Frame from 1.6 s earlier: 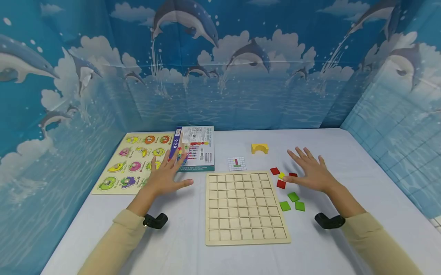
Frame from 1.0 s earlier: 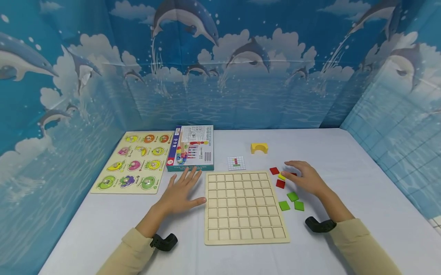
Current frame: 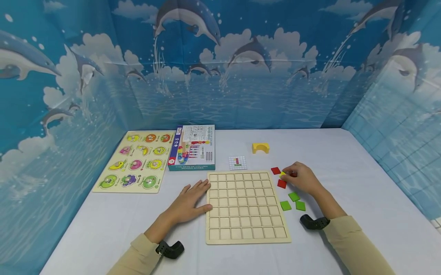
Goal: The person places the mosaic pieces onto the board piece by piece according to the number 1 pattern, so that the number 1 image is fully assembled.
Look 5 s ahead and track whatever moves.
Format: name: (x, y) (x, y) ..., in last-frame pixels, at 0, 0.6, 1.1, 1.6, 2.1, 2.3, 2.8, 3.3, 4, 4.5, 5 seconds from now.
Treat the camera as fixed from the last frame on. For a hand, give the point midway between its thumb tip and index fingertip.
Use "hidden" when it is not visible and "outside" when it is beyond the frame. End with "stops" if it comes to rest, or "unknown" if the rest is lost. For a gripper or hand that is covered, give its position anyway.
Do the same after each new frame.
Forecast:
yellow triangular mosaic tile: (283, 175) (282, 174) (281, 174) (278, 171) (270, 171) (265, 172) (257, 173) (250, 176) (239, 180) (233, 184) (232, 185)
right hand: (288, 175) (288, 174) (286, 174) (284, 171) (276, 170) (272, 171) (263, 173) (255, 176) (245, 180) (239, 182) (236, 183)

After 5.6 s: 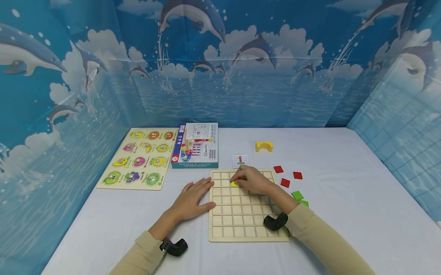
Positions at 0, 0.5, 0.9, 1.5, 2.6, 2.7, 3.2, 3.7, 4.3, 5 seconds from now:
right hand: (239, 182) (240, 182) (245, 180) (260, 174) (287, 164) (287, 164) (285, 168) (284, 169) (285, 169) (282, 165)

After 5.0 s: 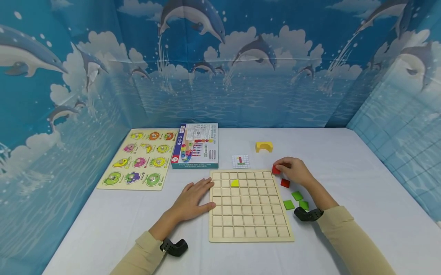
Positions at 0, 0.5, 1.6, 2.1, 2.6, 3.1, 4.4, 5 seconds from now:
red square mosaic tile: (276, 170) (271, 171) (255, 175) (249, 177) (244, 181) stops
right hand: (282, 165) (276, 166) (260, 171) (254, 173) (248, 177) (248, 179) (247, 180) (254, 178)

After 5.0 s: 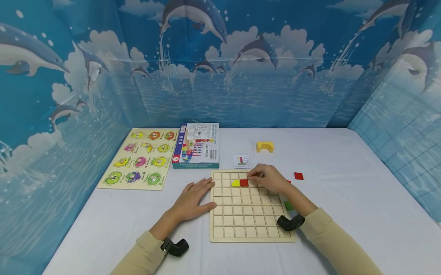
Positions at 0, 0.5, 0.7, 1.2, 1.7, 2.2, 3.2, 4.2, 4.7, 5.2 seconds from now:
red square mosaic tile: (298, 176) (298, 176) (298, 176) (298, 176) (298, 176) (298, 176) (298, 175) (299, 177) (294, 176) (287, 177)
right hand: (255, 178) (265, 177) (270, 177) (282, 174) (295, 172) (306, 169) (306, 174) (308, 173) (302, 172) (295, 173)

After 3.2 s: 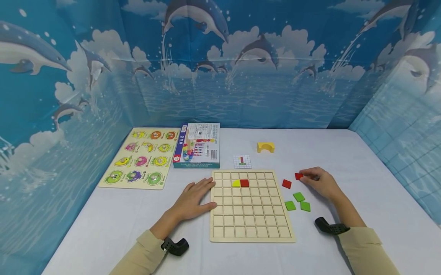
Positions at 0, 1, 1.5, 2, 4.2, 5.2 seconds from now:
red square mosaic tile: (299, 176) (300, 177) (295, 176) (287, 177) (250, 186) (245, 191)
right hand: (307, 174) (308, 173) (303, 173) (296, 173) (256, 183) (253, 189)

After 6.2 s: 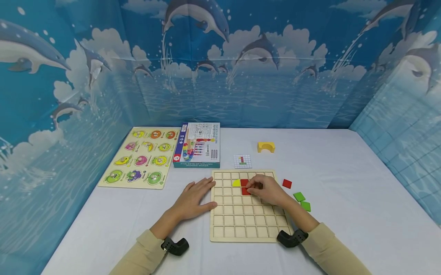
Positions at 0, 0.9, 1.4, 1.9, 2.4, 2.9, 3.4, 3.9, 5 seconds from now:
right hand: (253, 190) (257, 188) (265, 186) (274, 183) (286, 178) (293, 175) (292, 179) (290, 182) (288, 179)

